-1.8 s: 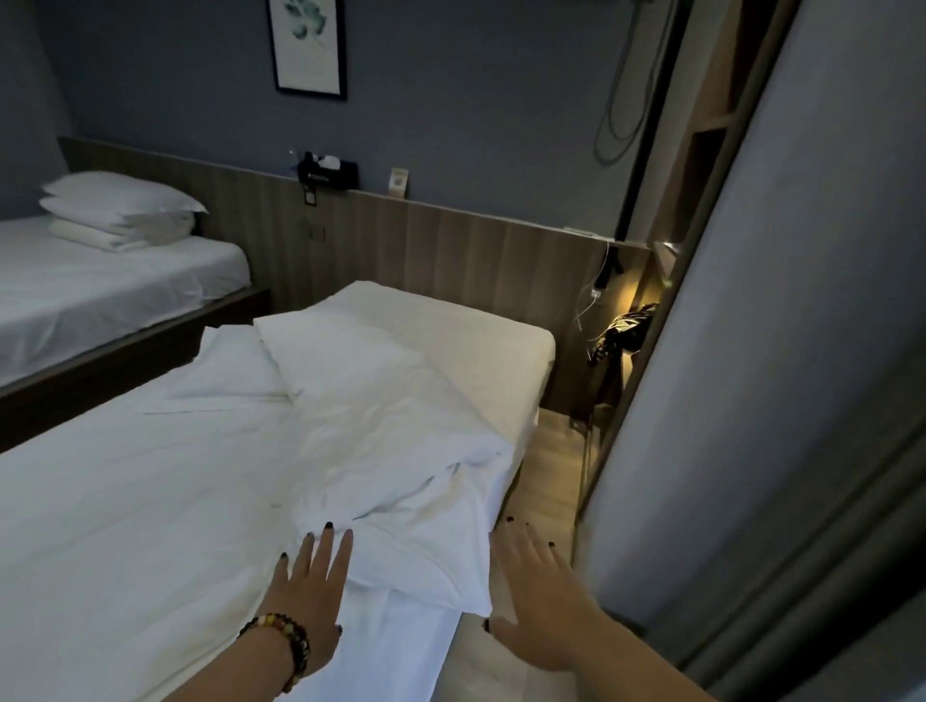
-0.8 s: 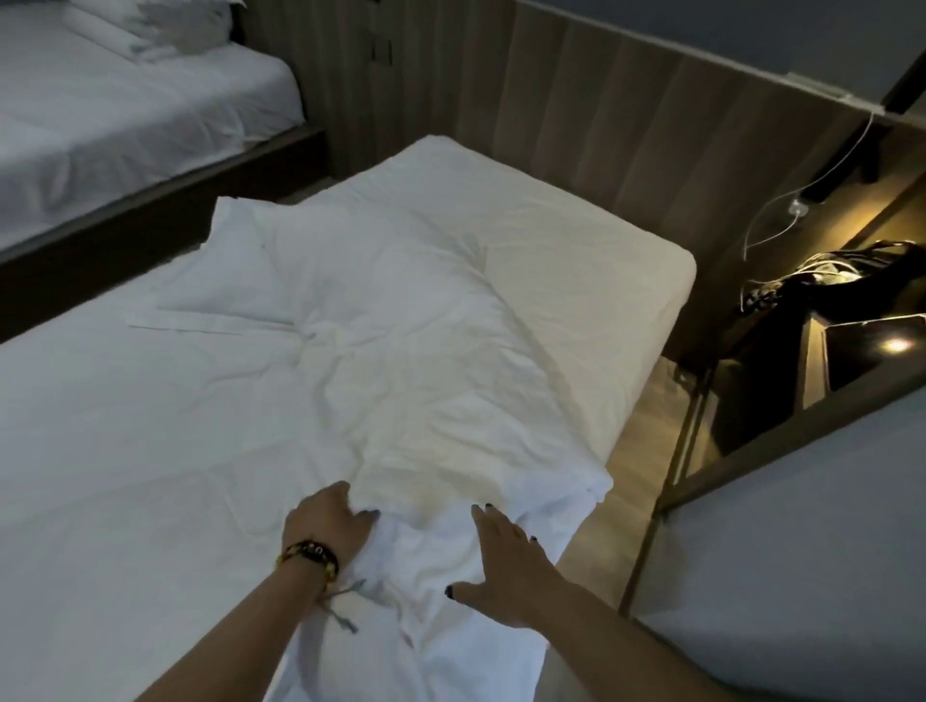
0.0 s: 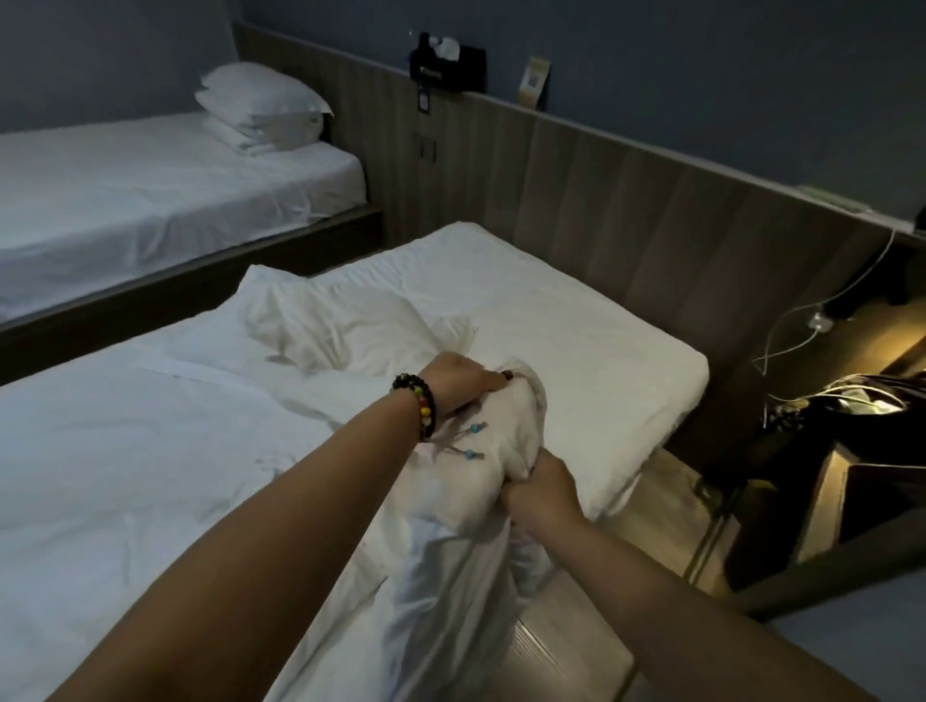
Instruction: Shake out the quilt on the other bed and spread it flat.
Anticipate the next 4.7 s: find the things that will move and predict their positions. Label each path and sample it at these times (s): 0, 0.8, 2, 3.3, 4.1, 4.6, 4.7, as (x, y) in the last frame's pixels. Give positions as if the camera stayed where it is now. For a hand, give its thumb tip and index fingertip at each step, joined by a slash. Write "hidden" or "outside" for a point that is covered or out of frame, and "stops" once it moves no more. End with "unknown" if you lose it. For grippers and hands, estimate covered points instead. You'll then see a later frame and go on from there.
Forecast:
white quilt: (441, 478) (476, 431) (476, 417) (473, 365) (583, 325) (593, 293) (592, 324)
left hand: (511, 378)/(490, 394) (401, 333)/(414, 365) (497, 320)/(475, 333) (525, 297)/(504, 315) (616, 200)/(615, 201) (658, 134)/(639, 147) (649, 173)/(629, 189)
right hand: (490, 478)/(505, 457) (579, 343)/(590, 349) (511, 268)/(512, 278) (620, 298)/(609, 301) (683, 235)/(676, 244) (746, 178)/(744, 175) (727, 212)/(718, 214)

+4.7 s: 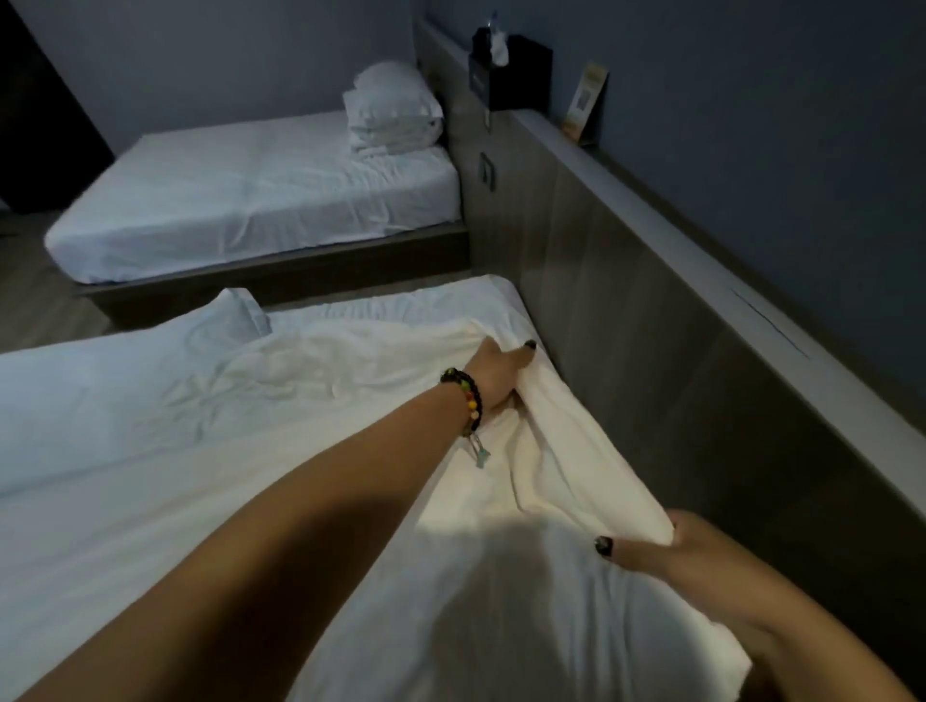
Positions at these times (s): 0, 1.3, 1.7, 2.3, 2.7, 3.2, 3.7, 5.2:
white quilt: (420, 550) (103, 591) stops
left hand: (538, 347)/(520, 357) (175, 556)/(192, 521) (41, 585)/(44, 538) outside outside outside outside outside
right hand: (594, 550)/(591, 534) (240, 585)/(263, 551) (137, 565)/(168, 535) outside outside outside outside outside

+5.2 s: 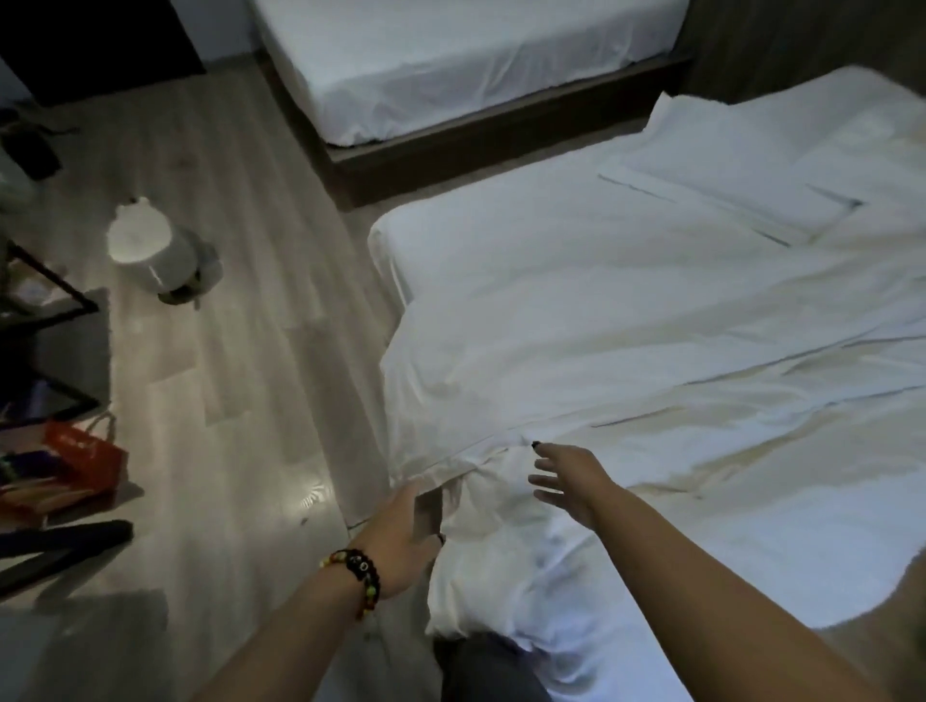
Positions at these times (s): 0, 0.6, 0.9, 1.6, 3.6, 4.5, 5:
white quilt: (651, 391) (645, 334) (589, 246) (563, 188) (403, 69) (719, 571) (719, 571)
left hand: (443, 533)/(433, 476) (411, 366)/(398, 341) (417, 308)/(413, 280) (423, 159)/(436, 165) (374, 79)/(374, 88) outside (575, 8)/(605, 7)
right hand: (531, 447)/(533, 454) (525, 355)/(536, 379) (503, 237)/(521, 245) (432, 177)/(479, 193) (300, 85)/(312, 93) (452, 38)/(450, 42) (561, 46)/(559, 56)

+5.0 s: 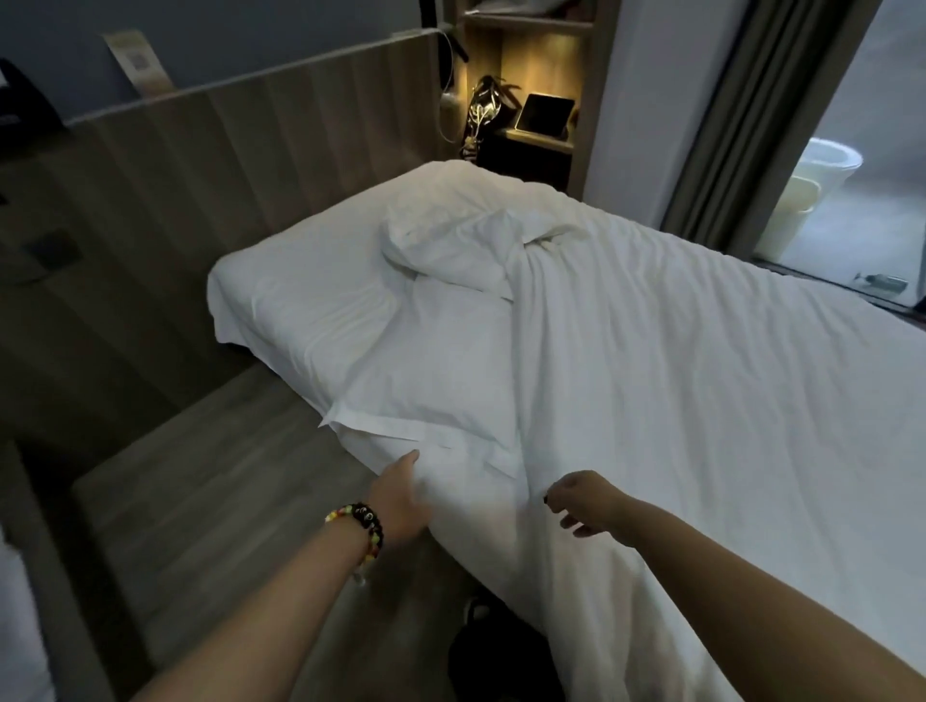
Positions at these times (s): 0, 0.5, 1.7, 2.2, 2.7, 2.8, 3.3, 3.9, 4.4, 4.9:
white pillow with flat border: (441, 369) (441, 369) (422, 327) (382, 300) outside outside hidden outside outside hidden
left hand: (431, 501)/(412, 446) (389, 390)/(365, 373) (388, 283)/(371, 305) (339, 184)/(318, 196) outside outside unknown
right hand: (549, 501)/(548, 507) (441, 368)/(460, 369) (428, 379)/(444, 312) (394, 306)/(400, 234) outside unknown

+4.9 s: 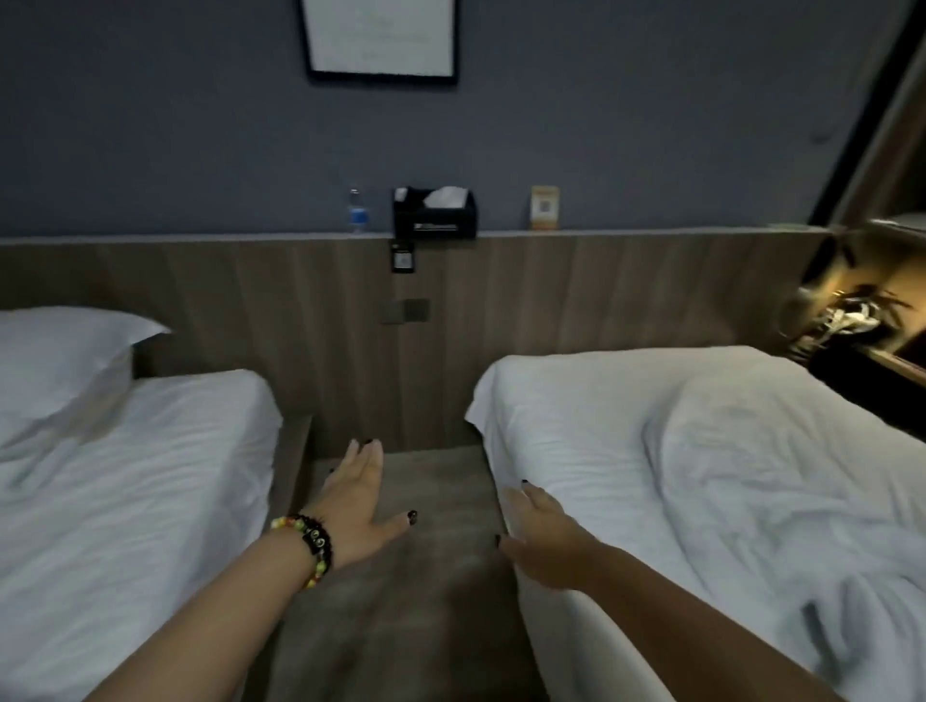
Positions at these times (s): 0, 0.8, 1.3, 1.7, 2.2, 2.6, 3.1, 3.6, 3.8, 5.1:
white quilt: (803, 521) (803, 521) (803, 521) (824, 436) (855, 391) (797, 370) (690, 360) (688, 385) (661, 390) (607, 423)
left hand: (417, 503)/(374, 432) (607, 471)/(607, 422) (683, 484)/(676, 453) (659, 497)/(649, 470) (691, 450)/(689, 483) (663, 417)/(660, 427) (588, 357)/(587, 372) (560, 335)/(560, 345) (542, 325)/(542, 337) (462, 306)/(462, 320)
right hand: (496, 531)/(504, 479) (670, 541)/(705, 553) (758, 555)/(780, 589) (740, 528)/(747, 558) (720, 464)/(716, 470) (681, 423)/(677, 440) (612, 372)/(607, 391) (586, 375)/(590, 383) (556, 363)/(556, 376) (465, 337)/(458, 353)

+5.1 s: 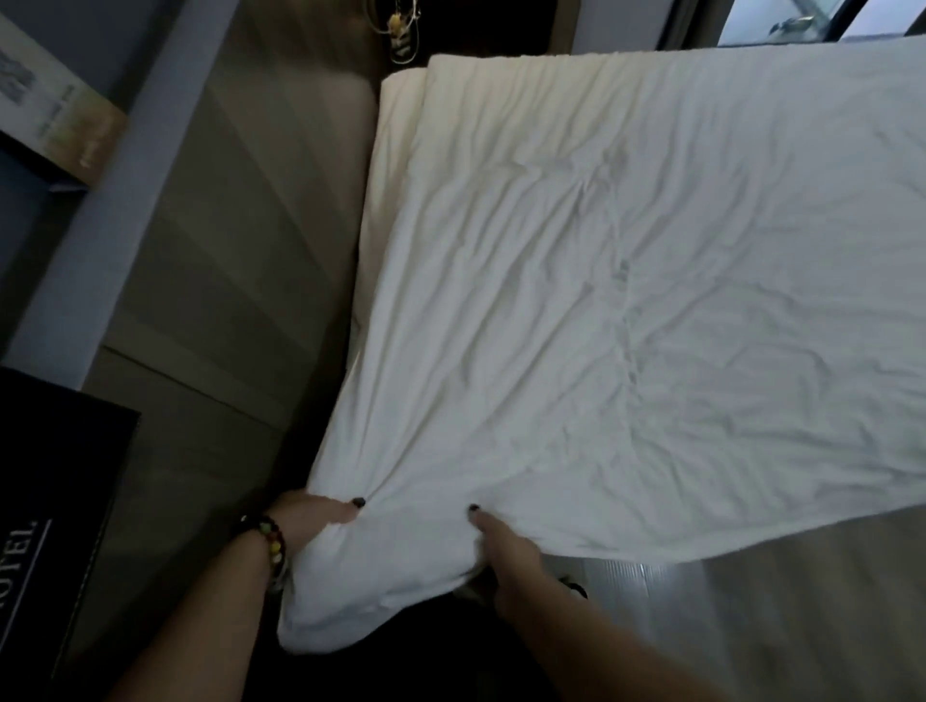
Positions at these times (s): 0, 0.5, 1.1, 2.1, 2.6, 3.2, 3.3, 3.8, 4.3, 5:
white quilt: (651, 297) (646, 264) (646, 264) (544, 275) (758, 246) stops
left hand: (374, 508)/(340, 503) (393, 467)/(352, 425) (471, 330)/(440, 311) (393, 247)/(372, 228) (470, 351)/(451, 327) (651, 345)/(622, 306) (730, 334)/(701, 290) outside outside outside
right hand: (458, 508)/(470, 529) (542, 477)/(554, 490) (542, 328)/(557, 313) (456, 282)/(466, 264) (486, 369)/(497, 348) (707, 363)/(720, 327) (803, 357)/(811, 316) outside outside outside

